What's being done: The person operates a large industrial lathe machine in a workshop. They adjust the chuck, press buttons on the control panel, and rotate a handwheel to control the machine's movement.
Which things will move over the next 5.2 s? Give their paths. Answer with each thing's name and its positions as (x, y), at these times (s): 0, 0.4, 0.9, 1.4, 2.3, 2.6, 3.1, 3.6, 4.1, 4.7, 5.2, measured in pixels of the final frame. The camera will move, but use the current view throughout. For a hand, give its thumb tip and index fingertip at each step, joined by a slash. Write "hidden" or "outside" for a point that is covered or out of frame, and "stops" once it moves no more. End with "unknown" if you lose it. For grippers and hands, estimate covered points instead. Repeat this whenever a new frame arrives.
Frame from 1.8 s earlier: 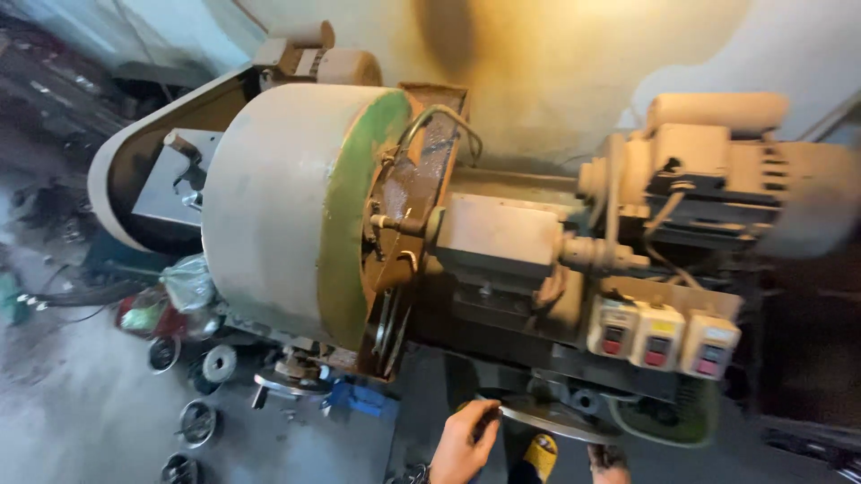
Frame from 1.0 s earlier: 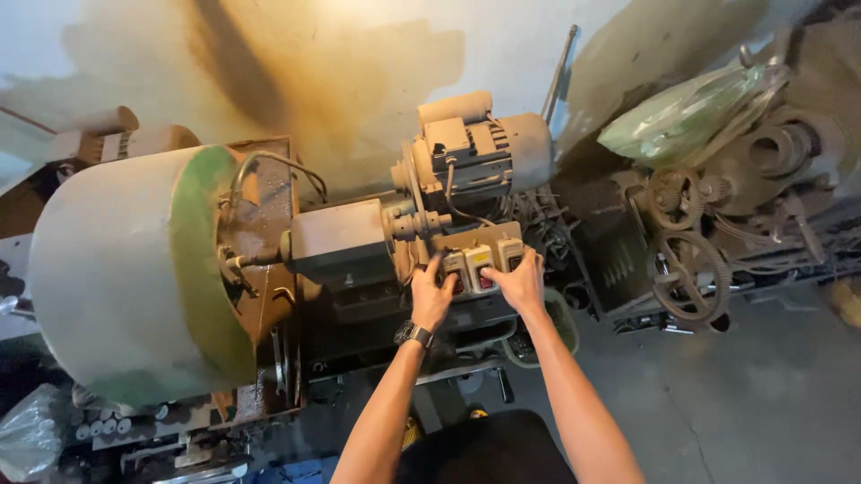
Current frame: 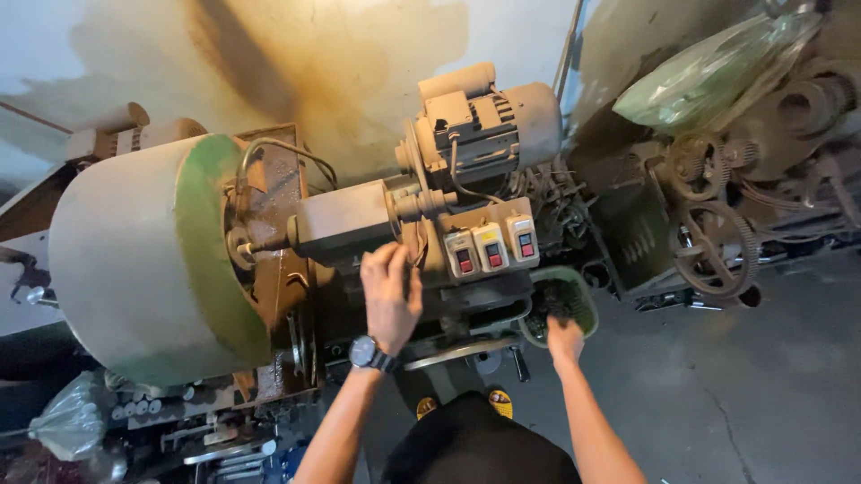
left hand: (416, 272)/(405, 246) (404, 262)/(388, 223) (404, 265)/(388, 224) (403, 265)/(387, 226) (407, 271)/(389, 227) (404, 270)/(388, 227) (398, 270)/(384, 227) (404, 270)/(387, 225) (397, 270)/(387, 227) (403, 269)/(386, 227) (396, 267)/(389, 226)
right hand: (551, 316)/(556, 319) (524, 361)/(528, 365) (511, 370)/(524, 373) (463, 391)/(473, 393) (513, 374)/(519, 382) (499, 382)/(507, 387) (420, 399)/(421, 409) (520, 373)/(525, 381) (448, 394)/(453, 402) (507, 380)/(512, 391) (504, 382)/(510, 390)

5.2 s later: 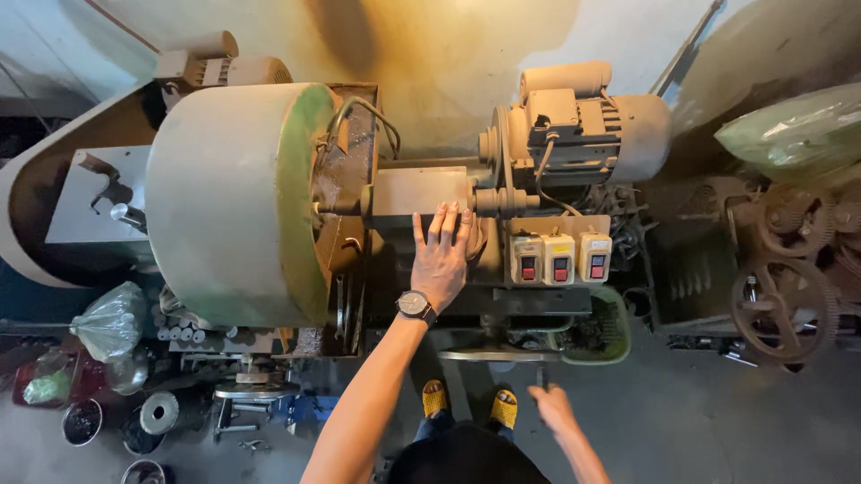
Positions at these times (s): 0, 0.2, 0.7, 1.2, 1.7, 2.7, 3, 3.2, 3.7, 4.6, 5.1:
metal handwheel with crank handle: (500, 354) (508, 353) (507, 360) (505, 356) (516, 357) (515, 353) (517, 354) (520, 356) (514, 357) (526, 351) (511, 356)
spindle carriage with motor and switches: (420, 192) (419, 193) (419, 194) (427, 193) (422, 195) (428, 194) (429, 194) (428, 195) (434, 197) (430, 195) (443, 190)
left hand: (461, 253)/(466, 211) (455, 252)/(464, 211) (449, 254)/(461, 211) (461, 257)/(470, 211) (452, 253)/(466, 211) (462, 259)/(473, 212) (460, 259)/(470, 212) (460, 261)/(470, 212) (468, 264)/(475, 212) (465, 257)/(465, 212) (479, 257)/(480, 212)
right hand: (529, 388)/(534, 397) (468, 385)/(472, 392) (489, 390)/(491, 396) (545, 383)/(549, 393) (451, 384)/(452, 389) (537, 387)/(542, 395) (456, 385)/(458, 393) (449, 388)/(450, 396) (552, 384)/(554, 392) (464, 394)/(466, 400) (537, 383)/(549, 392)

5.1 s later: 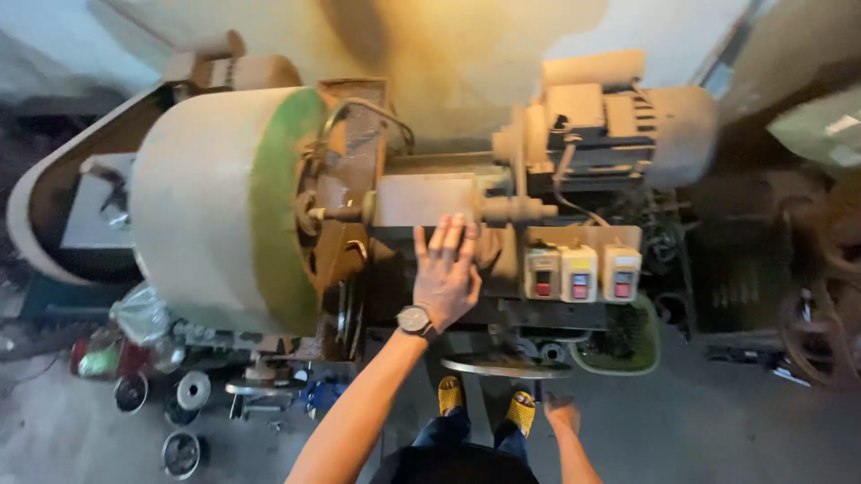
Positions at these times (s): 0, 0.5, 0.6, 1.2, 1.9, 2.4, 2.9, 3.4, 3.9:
metal handwheel with crank handle: (507, 367) (511, 366) (511, 366) (511, 366) (511, 366) (511, 366) (496, 377) (504, 368) (484, 373)
spindle carriage with motor and switches: (425, 200) (424, 206) (427, 207) (415, 204) (415, 204) (415, 204) (417, 216) (442, 211) (454, 214)
left hand: (471, 266)/(470, 221) (483, 269)/(482, 221) (486, 271)/(484, 224) (525, 323)/(536, 279) (536, 326)/(540, 282) (447, 273)/(430, 230) (447, 280)/(424, 230) (475, 278)/(445, 227) (482, 274)/(461, 222)
right hand: (543, 387)/(556, 396) (580, 422)/(582, 429) (592, 438)/(595, 437) (563, 327)/(580, 292) (565, 324)/(578, 283) (533, 407)/(548, 403) (429, 398)/(444, 381) (543, 407)/(546, 407) (412, 391)/(416, 381)

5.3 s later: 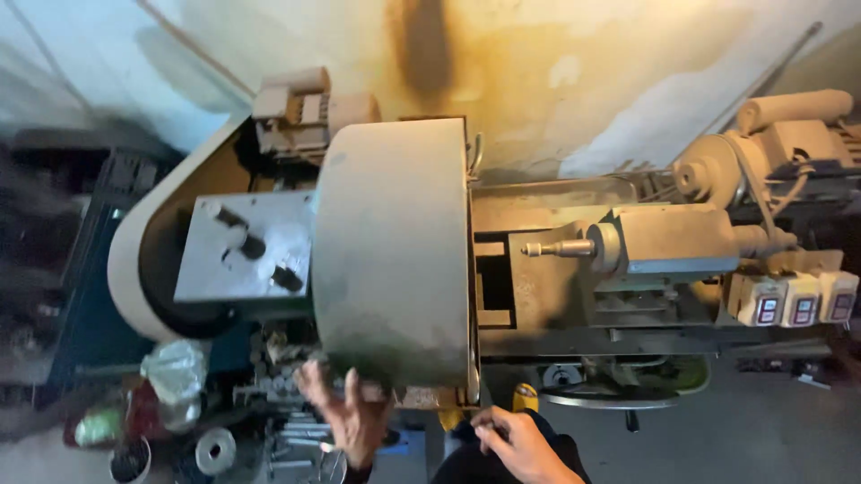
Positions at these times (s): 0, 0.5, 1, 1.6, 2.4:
grey and green chuck guard: (394, 255) (391, 47) (406, 72) (422, 97) (422, 97)
small steel pinion gear: (287, 280) (287, 280) (283, 268) (279, 256) (456, 364)
left hand: (396, 385)/(345, 370) (287, 3)/outside unknown
right hand: (482, 427)/(477, 423) (481, 369)/(478, 365) (487, 373)/(483, 368) (457, 362)/(458, 366) (461, 378)/(454, 356)

